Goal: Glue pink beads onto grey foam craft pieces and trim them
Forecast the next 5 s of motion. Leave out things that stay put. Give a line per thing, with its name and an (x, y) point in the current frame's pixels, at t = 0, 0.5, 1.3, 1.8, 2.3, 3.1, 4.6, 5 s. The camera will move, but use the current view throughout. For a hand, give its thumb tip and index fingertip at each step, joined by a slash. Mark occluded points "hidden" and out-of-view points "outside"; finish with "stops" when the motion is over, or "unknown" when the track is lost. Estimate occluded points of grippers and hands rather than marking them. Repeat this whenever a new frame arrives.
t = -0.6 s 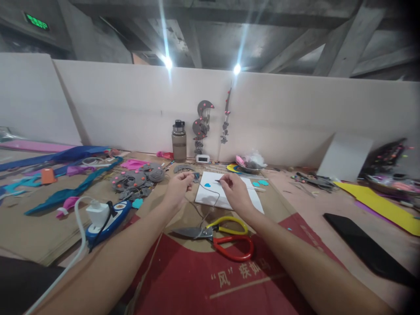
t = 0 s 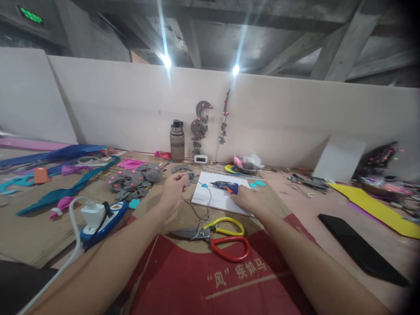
blue hot glue gun: (227, 186) (224, 173) (215, 180) (215, 180) (214, 180) (226, 182) (232, 190) (232, 190)
small grey and blue felt piece on a string: (191, 176) (187, 177) (192, 175) (193, 176) (193, 175) (192, 175) (201, 182) (204, 184)
left hand: (191, 177)/(189, 177) (186, 176)/(185, 178) (192, 176)/(191, 177) (193, 176)/(191, 177) (193, 176)/(191, 176) (191, 174)/(189, 176) (199, 182)/(199, 183) (204, 184)/(205, 187)
right hand: (233, 196)/(234, 195) (219, 187)/(219, 178) (211, 192)/(211, 189) (212, 192)/(212, 189) (211, 194)/(211, 189) (224, 188)/(226, 191) (206, 180)/(207, 181) (209, 182)/(208, 185)

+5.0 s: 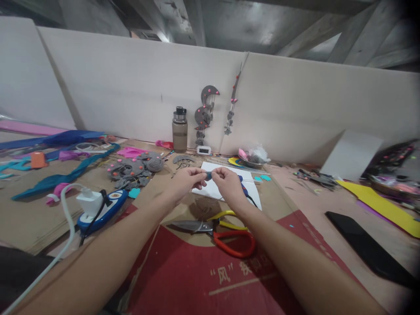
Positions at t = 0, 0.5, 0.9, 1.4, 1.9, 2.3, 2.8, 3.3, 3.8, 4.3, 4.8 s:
blue hot glue gun: (241, 183) (241, 183) (241, 183) (241, 183) (241, 183) (241, 183) (234, 181) (229, 180) (233, 169) (225, 173) (225, 173)
small grey and blue felt piece on a string: (208, 176) (206, 178) (204, 177) (208, 177) (206, 179) (200, 172) (191, 163) (195, 165) (199, 169) stops
left hand: (208, 175)/(209, 178) (205, 179)/(207, 179) (202, 177)/(202, 180) (209, 175)/(212, 176) (203, 181)/(206, 183) (199, 171)/(198, 174) (191, 163)/(188, 164) (195, 164)/(192, 165) (198, 170)/(194, 173) stops
right hand: (213, 173)/(212, 176) (210, 177)/(208, 179) (208, 177)/(205, 177) (214, 176)/(212, 178) (210, 179)/(207, 180) (209, 178)/(205, 178) (221, 171)/(217, 174) (236, 189)/(238, 189) (230, 185)/(226, 177) (226, 188)/(222, 183) (225, 188)/(223, 182)

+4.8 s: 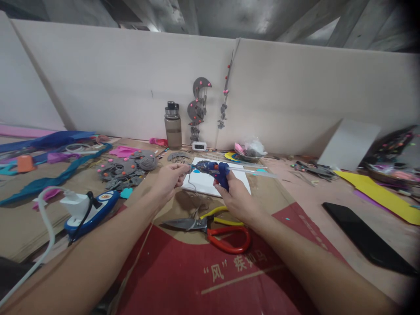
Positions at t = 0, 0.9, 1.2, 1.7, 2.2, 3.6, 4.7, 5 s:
blue hot glue gun: (215, 169) (223, 166) (221, 173) (228, 178) stops
small grey and blue felt piece on a string: (190, 169) (189, 164) (191, 165) (191, 165) (193, 165) (199, 169) (196, 174) (198, 175)
left hand: (193, 168)/(188, 172) (189, 166)/(185, 168) (191, 165)/(190, 165) (189, 167)/(191, 166) (191, 166)/(191, 167) (199, 171)/(198, 169) (195, 173)/(195, 175) (198, 174)/(197, 175)
right hand: (218, 185)/(216, 178) (222, 181)/(222, 174) (225, 181)/(228, 184) (192, 172)/(200, 164) (193, 169)/(198, 167) (203, 168)/(204, 170) (200, 173)/(198, 173) (201, 173)/(200, 175)

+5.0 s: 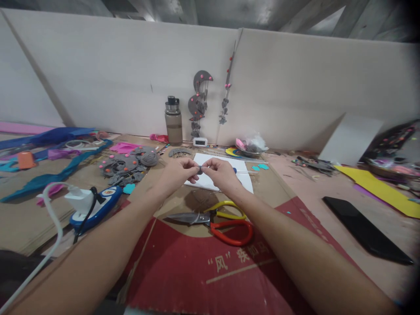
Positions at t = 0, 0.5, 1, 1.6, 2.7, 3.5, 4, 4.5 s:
blue hot glue gun: (234, 171) (234, 171) (234, 171) hidden hidden (214, 161) (214, 162) (213, 164)
small grey and blue felt piece on a string: (200, 170) (202, 173) (197, 168) (186, 155) (188, 159) stops
left hand: (200, 169)/(200, 171) (204, 173)/(202, 175) (195, 168)/(194, 169) (185, 155)/(183, 157) (188, 160)/(185, 161) (192, 163)/(188, 166) stops
right hand: (203, 168)/(203, 170) (206, 171)/(204, 173) (201, 171)/(200, 167) (211, 161)/(210, 170) unknown

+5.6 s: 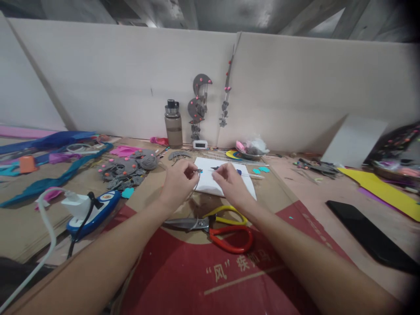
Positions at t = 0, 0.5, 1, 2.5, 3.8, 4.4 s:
small grey and blue felt piece on a string: (199, 171) (204, 173) (206, 175) (207, 181) (196, 168) (178, 155)
left hand: (197, 175)/(199, 172) (204, 176)/(201, 175) (206, 175)/(204, 173) (208, 181)/(207, 184) (197, 169)/(195, 170) (179, 156)/(176, 158)
right hand: (215, 173)/(218, 174) (208, 177)/(211, 180) (209, 177)/(210, 182) (210, 182)/(211, 183) (210, 181)/(204, 184) (230, 180)/(239, 179)

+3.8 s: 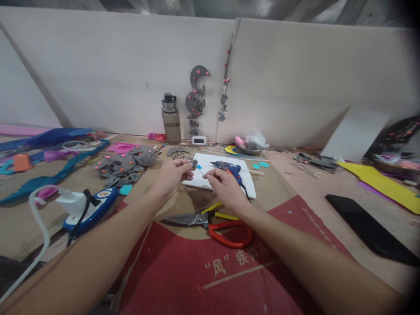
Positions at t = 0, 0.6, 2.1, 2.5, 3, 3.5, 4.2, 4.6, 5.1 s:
blue hot glue gun: (232, 169) (229, 169) (212, 159) (213, 159) (213, 160) (218, 157) (233, 167) stops
small grey and blue felt piece on a string: (194, 164) (176, 151) (187, 157) (188, 158) (188, 158) (185, 158) (198, 161) (205, 167) (206, 170)
left hand: (195, 164)/(193, 166) (177, 151)/(174, 153) (189, 157)/(187, 160) (189, 158)/(187, 160) (189, 158)/(187, 160) (187, 159)/(184, 160) (197, 163)/(198, 162) (204, 169)/(204, 170) (206, 169)/(202, 178)
right hand: (208, 177)/(203, 180) (230, 176)/(239, 174) (214, 175)/(210, 171) (214, 175)/(211, 170) (213, 174)/(211, 169) (217, 172)/(217, 165) (214, 171)/(220, 164) (209, 172)/(215, 167) (211, 172)/(212, 175)

